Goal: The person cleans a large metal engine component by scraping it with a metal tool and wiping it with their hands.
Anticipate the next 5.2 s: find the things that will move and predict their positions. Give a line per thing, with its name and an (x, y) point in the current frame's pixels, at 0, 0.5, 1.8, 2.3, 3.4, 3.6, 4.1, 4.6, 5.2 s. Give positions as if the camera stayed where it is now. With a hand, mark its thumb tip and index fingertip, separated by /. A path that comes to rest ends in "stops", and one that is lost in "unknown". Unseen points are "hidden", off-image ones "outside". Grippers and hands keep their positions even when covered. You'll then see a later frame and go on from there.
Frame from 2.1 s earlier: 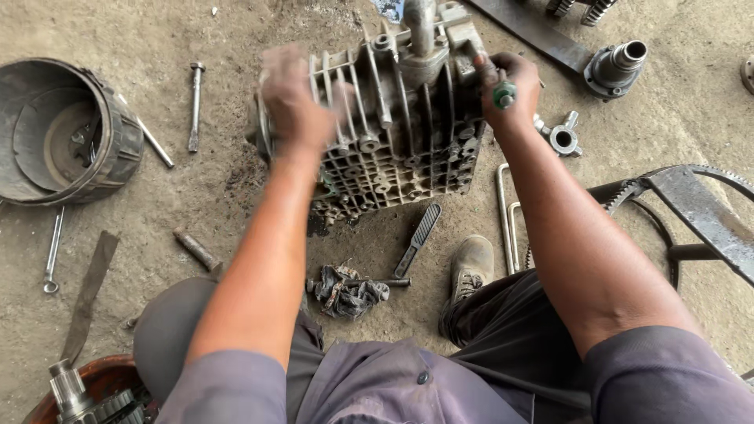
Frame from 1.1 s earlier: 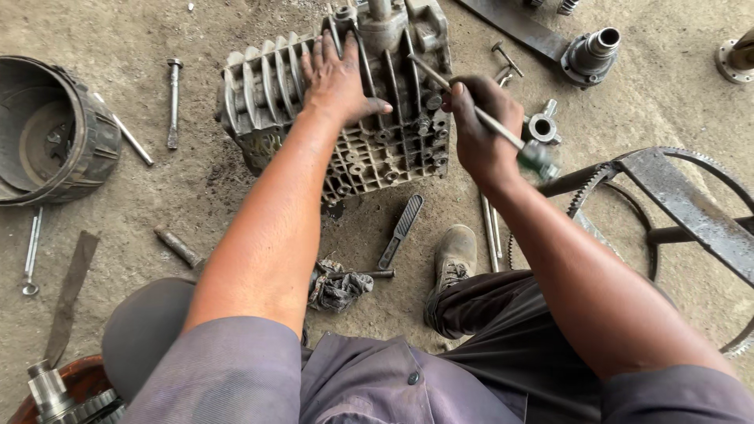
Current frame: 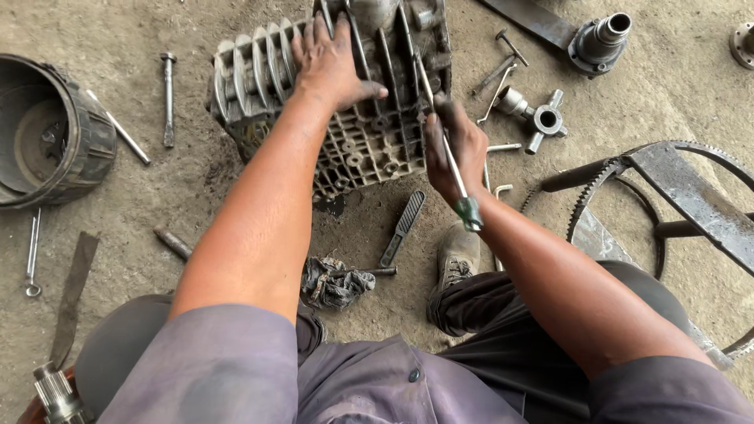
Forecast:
long green-handled screwdriver: (445, 144) (448, 145) (443, 94) (465, 70) (453, 67) (465, 63) (469, 27) (459, 57) (461, 118)
left hand: (385, 94)/(337, 15) (385, 99)/(337, 19) (391, 101)/(341, 20) (393, 105)/(342, 22) (396, 113)/(348, 35) (396, 115)/(347, 37) (395, 118)/(349, 40) (382, 107)/(349, 30) (375, 104)/(348, 38)
right hand: (438, 109)/(435, 106) (442, 112)/(432, 113) (428, 47)/(423, 36) (440, 24)/(425, 37) (421, 17)/(414, 24) (432, 22)/(436, 28) (428, 5)/(424, 14) (419, 17)/(418, 27) (431, 61)/(427, 65)

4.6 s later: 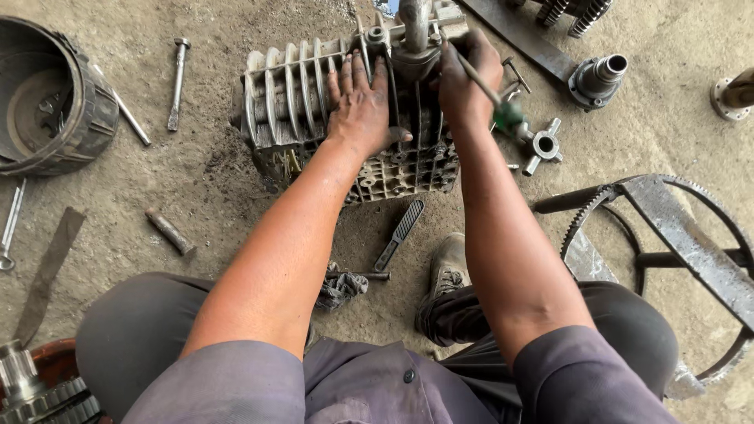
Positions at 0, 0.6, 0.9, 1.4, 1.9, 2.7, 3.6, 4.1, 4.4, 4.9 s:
long green-handled screwdriver: (483, 86) (476, 144) (491, 124) (500, 112) (526, 93) (550, 54) (588, 25) (565, 97) (530, 107) (562, 147)
left hand: (399, 121)/(377, 44) (392, 118)/(375, 51) (388, 121)/(372, 59) (406, 133)/(373, 55) (399, 126)/(375, 54) (409, 138)/(377, 59) (412, 139)/(379, 60) (407, 134)/(380, 62) (398, 129)/(380, 64) (409, 134)/(376, 52)
right hand: (450, 44)/(448, 53) (457, 86)/(452, 89) (472, 74)/(467, 85) (468, 62)/(464, 71) (476, 51)/(472, 60) (474, 51)/(471, 56) (479, 46)/(480, 48) (490, 68)/(488, 80) (481, 58)/(484, 74) (502, 91)/(503, 96)

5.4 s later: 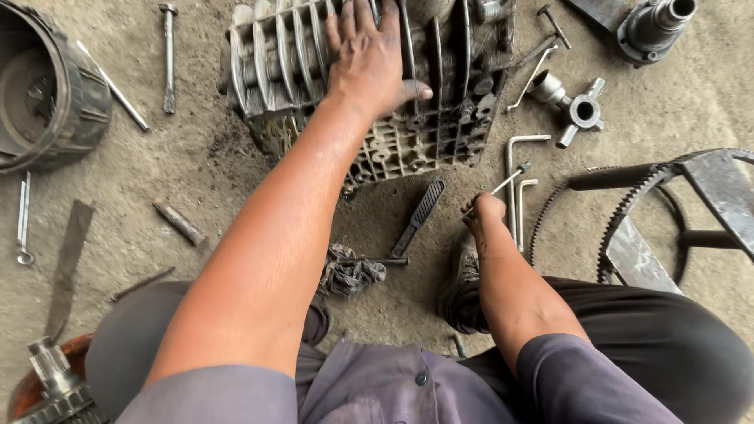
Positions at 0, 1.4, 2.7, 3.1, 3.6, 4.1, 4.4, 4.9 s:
ribbed metal gearbox housing: (370, 77) (382, 70) (371, 59) (370, 55) (371, 49) (373, 50) stops
black wire brush: (418, 218) (584, 131) (431, 20) (432, 22) (433, 12) (433, 66) (419, 7) (442, 130)
left hand: (430, 93)/outside (378, 2)/outside outside outside outside outside outside outside
right hand: (479, 196)/(478, 199) (567, 153)/(589, 146) (433, 76)/(441, 88) (434, 80)/(453, 77) (434, 73)/(450, 76) (437, 114)/(460, 99) (431, 57)/(443, 70) (445, 165)/(459, 176)

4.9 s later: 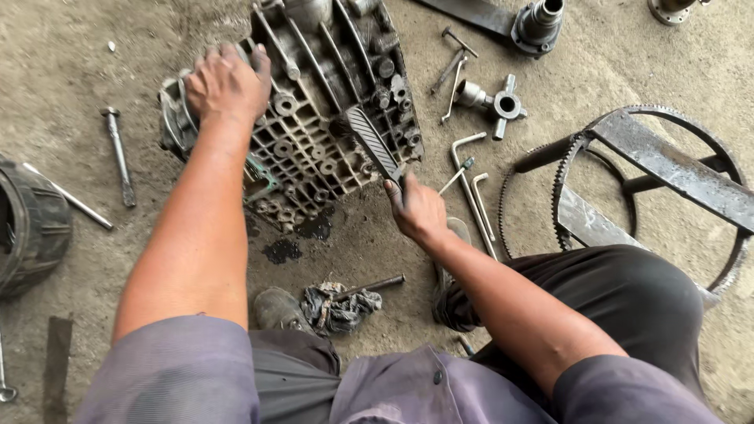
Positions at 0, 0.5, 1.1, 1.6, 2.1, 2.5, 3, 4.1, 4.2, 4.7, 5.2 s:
black wire brush: (379, 155) (364, 114) (379, 146) (375, 144) (372, 138) (380, 159) (351, 87) (340, 102) (334, 84) (339, 89) (351, 120)
left hand: (258, 52)/(227, 52) (265, 52)/(226, 44) (263, 51)/(225, 45) (261, 57)/(228, 54) (261, 60)/(224, 50) (265, 47)/(228, 41) (264, 55)/(229, 48) (252, 48)/(227, 49) (250, 48)/(228, 52) (240, 54)/(225, 48) (244, 54)/(229, 48)
right hand: (389, 183)/(407, 190) (378, 138)/(374, 158) (383, 165)/(387, 161) (380, 160)/(385, 153) (377, 159)/(381, 146) (386, 178)/(391, 171) (359, 115)/(367, 115) (355, 142)/(354, 149) (352, 136)/(351, 142) (356, 139)/(357, 142) (364, 152)/(370, 143)

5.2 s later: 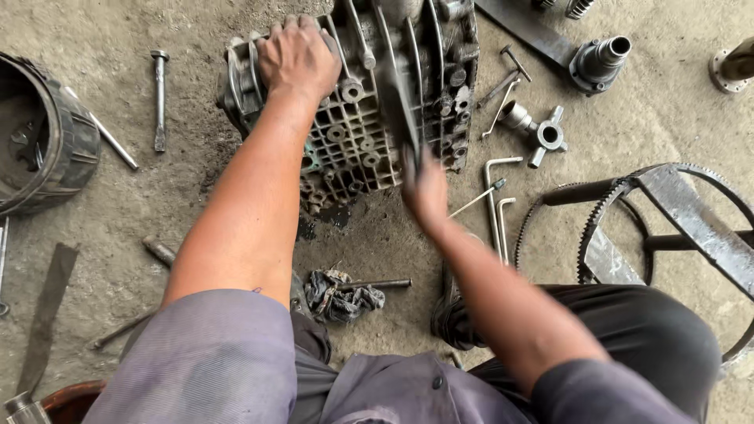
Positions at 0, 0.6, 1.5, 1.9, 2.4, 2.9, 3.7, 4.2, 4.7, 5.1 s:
black wire brush: (404, 124) (404, 144) (439, 149) (434, 162) (437, 124) (435, 59) (435, 119) (435, 54) (428, 47) (435, 44)
left hand: (318, 38)/(304, 29) (317, 34)/(299, 20) (323, 52)/(303, 29) (322, 46)/(301, 28) (324, 50)/(306, 41) stops
right hand: (411, 157)/(416, 149) (409, 170)/(410, 167) (441, 168)/(441, 170) (439, 165)/(440, 175) (436, 154)/(437, 156) (433, 97)/(434, 111) (429, 136)/(439, 139) (426, 100)/(435, 111) (425, 92)/(426, 96) (429, 90)/(427, 107)

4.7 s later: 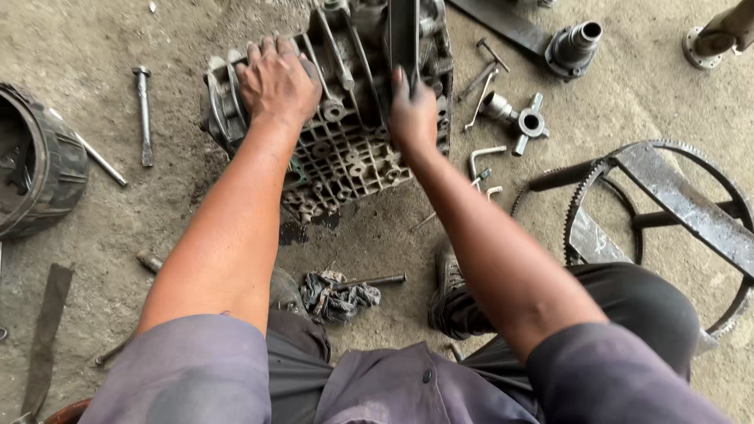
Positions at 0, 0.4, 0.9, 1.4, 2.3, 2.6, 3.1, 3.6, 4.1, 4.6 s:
black wire brush: (404, 47) (409, 43) (407, 50) (434, 33) (432, 40) (450, 149) (459, 154) (441, 54) (436, 29) (478, 70)
right hand: (403, 91)/(405, 96) (406, 90)/(407, 107) (404, 96)/(398, 119) (430, 65)/(420, 91) (436, 71)/(448, 98) (448, 164)/(447, 174) (461, 157)/(465, 166) (447, 84)/(462, 104) (441, 53)/(452, 71) (494, 95)/(514, 107)

